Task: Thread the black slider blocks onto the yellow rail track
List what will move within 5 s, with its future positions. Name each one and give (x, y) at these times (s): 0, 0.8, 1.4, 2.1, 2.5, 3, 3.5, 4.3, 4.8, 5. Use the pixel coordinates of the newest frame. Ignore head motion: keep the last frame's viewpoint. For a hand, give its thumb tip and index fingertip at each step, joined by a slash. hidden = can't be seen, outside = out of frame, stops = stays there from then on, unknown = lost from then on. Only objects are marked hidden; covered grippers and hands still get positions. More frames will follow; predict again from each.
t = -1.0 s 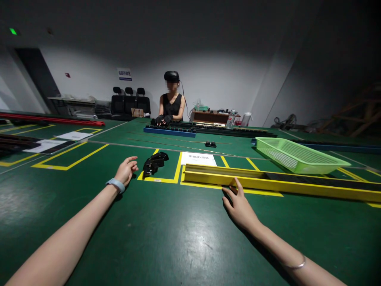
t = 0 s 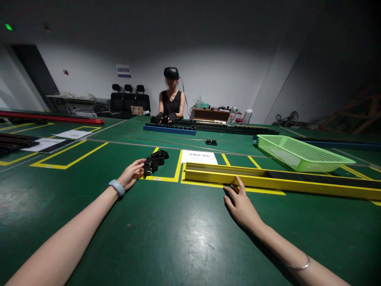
left hand: (145, 166)/(145, 160) (151, 169)/(151, 162) (145, 165)/(145, 161) (143, 166)/(144, 162) (144, 169)/(145, 163) (147, 169)/(147, 164) (148, 168)/(148, 166) (154, 174)/(153, 166) (156, 174)/(154, 166) (152, 169)/(151, 163)

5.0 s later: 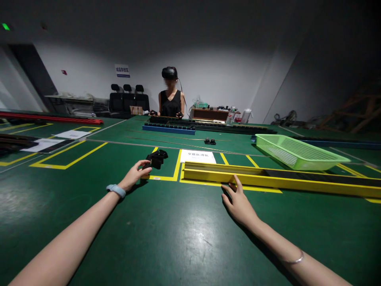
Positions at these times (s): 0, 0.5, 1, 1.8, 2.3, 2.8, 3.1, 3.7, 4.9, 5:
black slider block: (146, 167) (162, 161) (177, 161) (180, 164) stops
left hand: (151, 168)/(150, 162) (169, 167)/(167, 154) (184, 163)/(179, 154) (187, 168)/(186, 161) stops

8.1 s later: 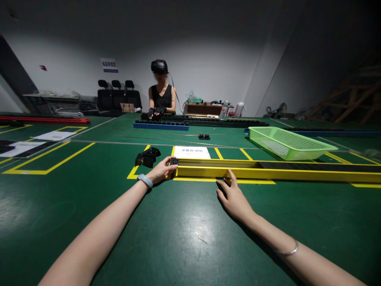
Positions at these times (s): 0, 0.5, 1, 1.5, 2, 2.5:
black slider block: (174, 161) (176, 162) (181, 162) (184, 162) (188, 162) (191, 162)
left hand: (178, 166)/(178, 158) (179, 166)/(176, 157) (179, 166)/(176, 158) (180, 166)/(181, 163) (180, 166)/(187, 164) (184, 165)/(190, 164)

